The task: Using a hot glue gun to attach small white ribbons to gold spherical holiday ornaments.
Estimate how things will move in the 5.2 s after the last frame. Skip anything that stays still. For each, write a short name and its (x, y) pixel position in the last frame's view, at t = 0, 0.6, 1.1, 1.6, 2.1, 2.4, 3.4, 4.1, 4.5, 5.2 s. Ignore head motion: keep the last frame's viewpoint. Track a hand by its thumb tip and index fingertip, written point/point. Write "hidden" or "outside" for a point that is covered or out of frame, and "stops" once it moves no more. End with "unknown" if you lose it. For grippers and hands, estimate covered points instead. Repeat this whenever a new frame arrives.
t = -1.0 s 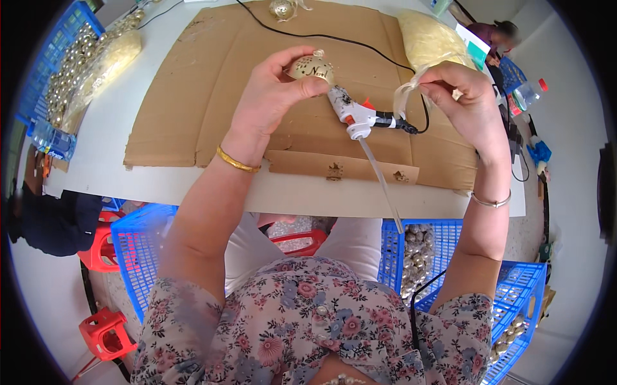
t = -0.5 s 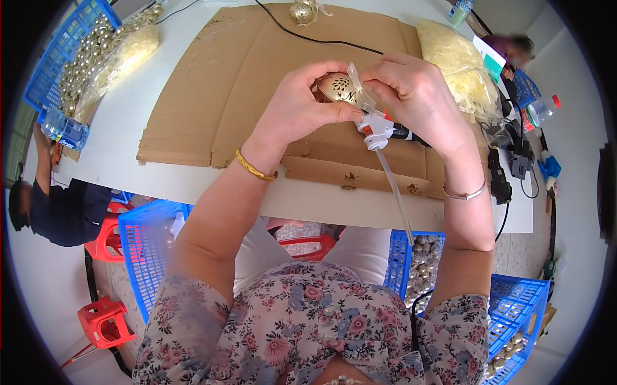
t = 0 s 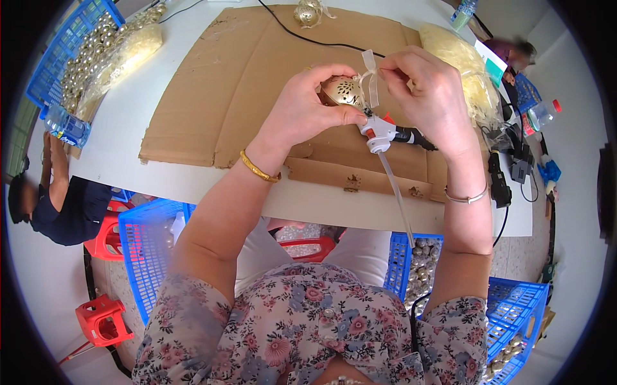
sheer white ribbon bow: (371, 74) (421, 103) (363, 86) (360, 82) (360, 82) (360, 82) (358, 79) (357, 80) (351, 75) (368, 82)
left hand: (364, 119)/(354, 80) (360, 115)/(348, 75) (365, 123)/(356, 80) (365, 124)/(355, 81) (363, 121)/(355, 75) (363, 120)/(355, 75) (356, 108)/(351, 68) (354, 109)/(346, 71) (359, 111)/(341, 70) (365, 106)/(362, 60)
right hand: (394, 72)/(394, 67) (438, 94)/(433, 89) (382, 84)/(382, 79) (378, 83)/(383, 83) (375, 84)/(381, 80) (375, 82)/(381, 78) (391, 89)/(385, 77) (383, 97)/(369, 81) (381, 101)/(365, 79) (353, 102)/(361, 65)

